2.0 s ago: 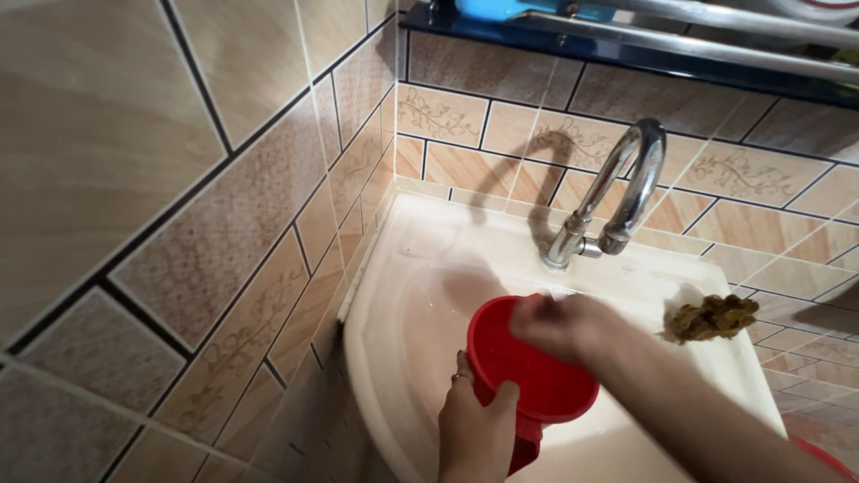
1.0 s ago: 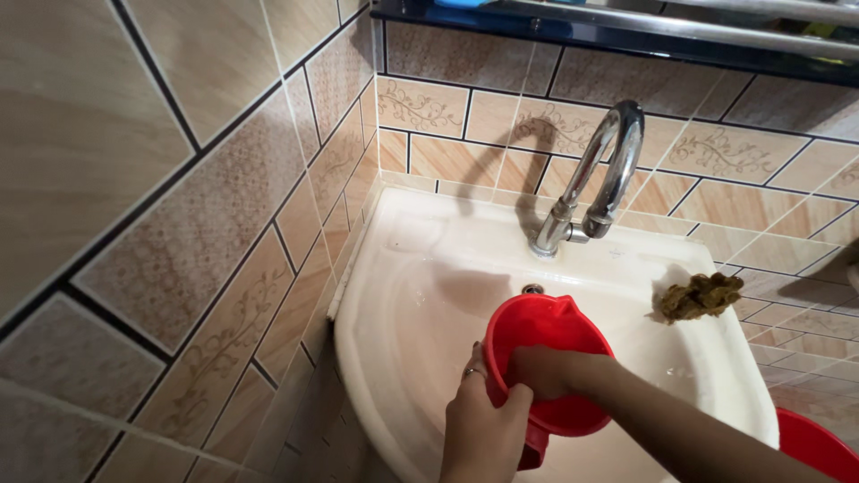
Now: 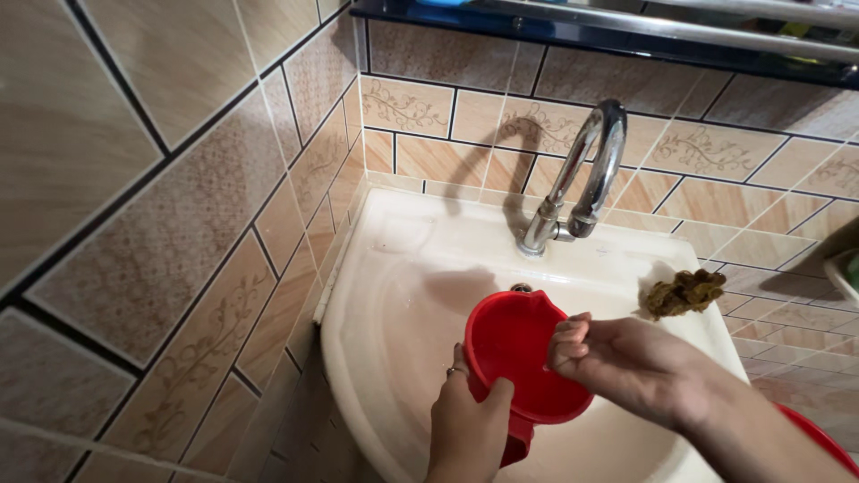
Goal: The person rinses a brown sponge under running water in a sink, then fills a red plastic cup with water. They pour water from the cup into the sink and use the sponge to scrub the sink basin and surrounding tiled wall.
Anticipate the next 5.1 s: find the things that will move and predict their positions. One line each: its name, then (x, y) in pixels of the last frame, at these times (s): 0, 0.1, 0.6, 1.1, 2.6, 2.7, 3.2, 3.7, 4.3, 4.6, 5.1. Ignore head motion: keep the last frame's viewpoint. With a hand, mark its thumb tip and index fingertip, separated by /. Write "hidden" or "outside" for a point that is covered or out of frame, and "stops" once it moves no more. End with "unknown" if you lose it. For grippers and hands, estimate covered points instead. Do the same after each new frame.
red plastic mug: (529, 362) (533, 364) (527, 360) (516, 359) (532, 363) (533, 363) (533, 373) (547, 373) (566, 386) (590, 396) (576, 381)
left hand: (505, 380)/(458, 345) (506, 381)/(458, 346) (499, 381)/(455, 343) (493, 383)/(449, 349) (503, 384)/(462, 350) (502, 386)/(461, 350) (499, 391)/(459, 353) (513, 389)/(497, 355) (525, 406)/(499, 358) (547, 413)/(531, 363) (540, 392)/(528, 358)
right hand: (583, 327)/(574, 320) (610, 302)/(580, 306) (689, 128)/(645, 142) (520, 358)/(515, 371) (635, 113)/(642, 150) (627, 174)/(627, 199) (492, 404)/(487, 408) (588, 254)/(603, 274) (584, 324)/(603, 334) (528, 419)/(514, 412) (612, 287)/(649, 291)

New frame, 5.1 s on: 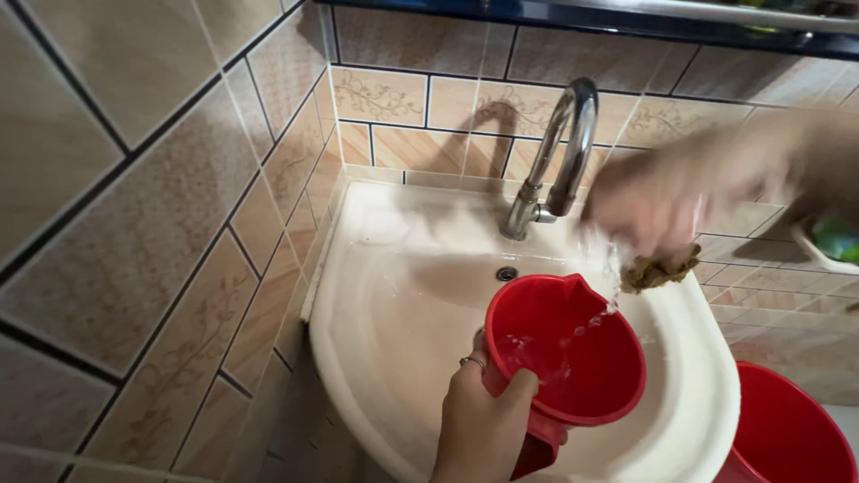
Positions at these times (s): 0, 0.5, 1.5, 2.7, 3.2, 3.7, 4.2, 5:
red plastic mug: (564, 357) (564, 360) (549, 348) (575, 361) (557, 358) (556, 356) (571, 363) (539, 352)
left hand: (530, 372)/(516, 339) (529, 373)/(511, 344) (516, 367)/(509, 326) (538, 378)/(517, 334) (522, 380)/(516, 337) (520, 373)/(497, 327) (532, 379)/(520, 332) (509, 368)/(496, 328)
right hand: (592, 262)/(628, 262) (641, 147)/(644, 163) (568, 273)/(576, 278) (514, 382)/(517, 388) (550, 328)/(591, 322) (580, 177)/(589, 195) (537, 378)/(537, 375) (565, 175)/(574, 200)

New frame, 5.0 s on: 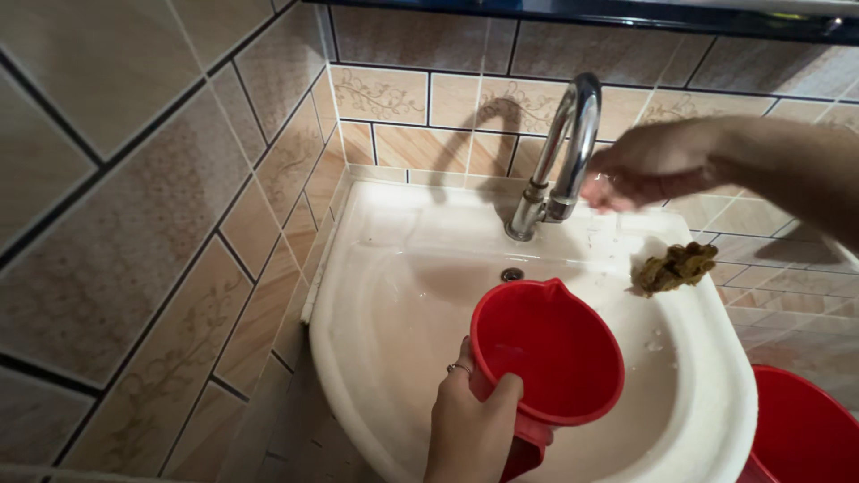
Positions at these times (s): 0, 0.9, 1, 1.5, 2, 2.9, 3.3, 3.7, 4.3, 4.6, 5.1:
red plastic mug: (546, 360) (590, 386) (582, 386) (539, 358) (534, 359) (560, 372) (486, 319) (454, 311) (451, 310) (477, 329) (476, 335)
left hand: (514, 375)/(502, 333) (549, 399)/(524, 343) (547, 400)/(519, 343) (508, 373)/(486, 337) (504, 375)/(491, 340) (523, 384)/(510, 349) (453, 334)/(436, 301) (421, 314)/(420, 301) (421, 322)/(414, 301) (448, 345)/(426, 300) (454, 346)/(426, 321)
right hand: (577, 175)/(587, 201) (513, 401)/(513, 410) (508, 403)/(503, 414) (584, 205)/(581, 215) (619, 140)/(597, 172) (495, 351)/(488, 370) (505, 245)/(485, 253) (419, 130)/(395, 146) (449, 238)/(462, 279) (454, 344)/(462, 348) (447, 327)/(455, 332)

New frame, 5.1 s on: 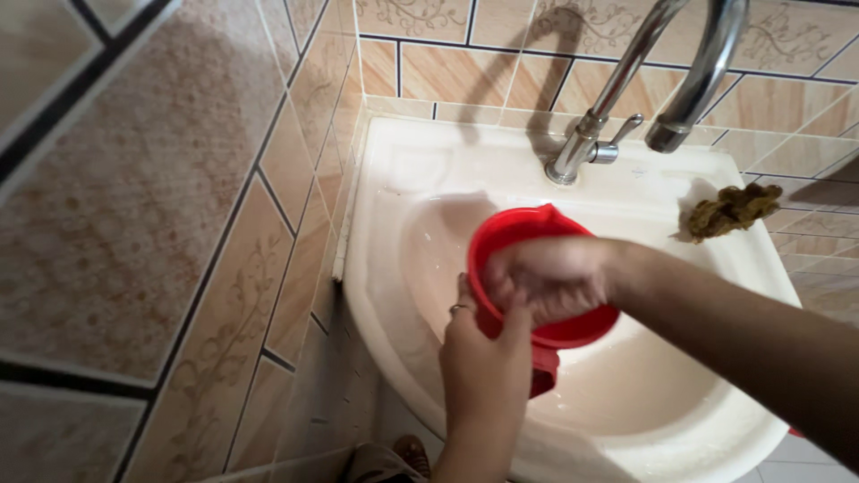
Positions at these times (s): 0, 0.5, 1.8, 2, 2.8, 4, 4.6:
red plastic mug: (542, 284) (541, 279) (578, 300) (578, 299) (626, 321) (709, 362) (654, 269)
chrome tap lever: (613, 142) (613, 142) (613, 142) (613, 142) (613, 142) (613, 142) (643, 143)
left hand: (523, 298)/(476, 271) (515, 300)/(451, 278) (539, 308)/(482, 273) (538, 308)/(478, 277) (570, 322)/(518, 275) (606, 342)/(540, 295) (554, 284)/(540, 259)
right hand: (492, 276)/(504, 281) (546, 116)/(523, 124) (551, 278)/(593, 284) (623, 180)/(630, 202) (561, 287)/(554, 298) (786, 75)/(751, 84) (639, 133)/(630, 118)

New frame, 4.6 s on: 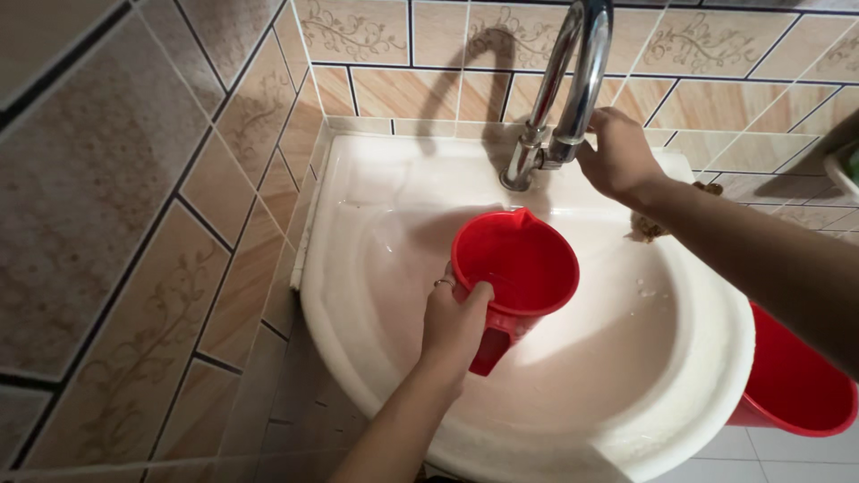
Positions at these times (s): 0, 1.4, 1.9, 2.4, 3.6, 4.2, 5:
red plastic mug: (514, 272) (542, 277) (547, 283) (559, 285) (559, 285) (559, 285) (611, 303)
chrome tap lever: (561, 156) (578, 167) (586, 167) stops
left hand: (484, 288)/(479, 265) (496, 296)/(496, 279) (501, 295)/(465, 256) (531, 211)/(541, 197) (579, 246)/(550, 238) (579, 329)/(562, 248) (526, 255)/(539, 267)
right hand: (573, 145)/(565, 131) (598, 156)/(580, 164) (587, 226)/(587, 223) (591, 181)/(609, 158) (536, 206)/(515, 205) (538, 209)/(510, 223) (552, 206)/(532, 205)

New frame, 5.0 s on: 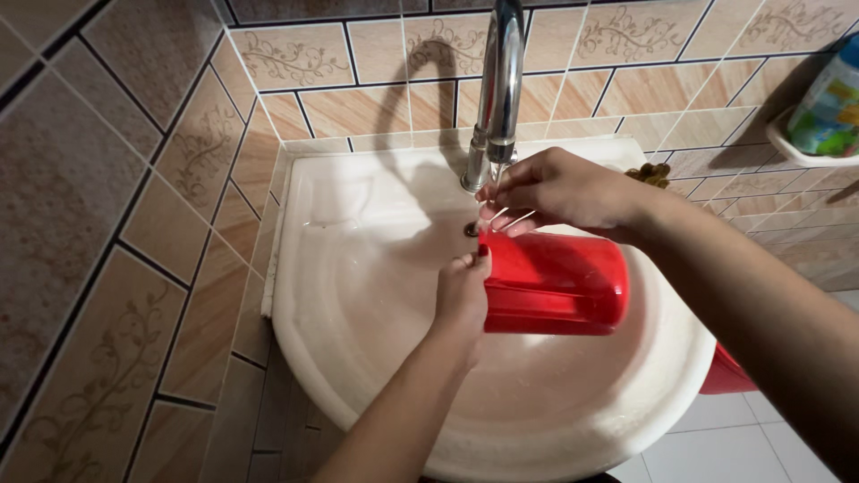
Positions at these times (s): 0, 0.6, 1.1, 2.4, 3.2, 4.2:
red plastic mug: (550, 284) (531, 277) (493, 265) (494, 260) (486, 266) (475, 259)
left hand: (487, 250)/(502, 261) (516, 247)/(515, 262) (495, 321)/(504, 328) (518, 321)/(510, 323) stops
right hand: (500, 200)/(484, 201) (516, 192)/(506, 193) (541, 264)/(536, 250) (539, 265)/(535, 259) (541, 269)/(536, 259) (544, 268)/(548, 250)

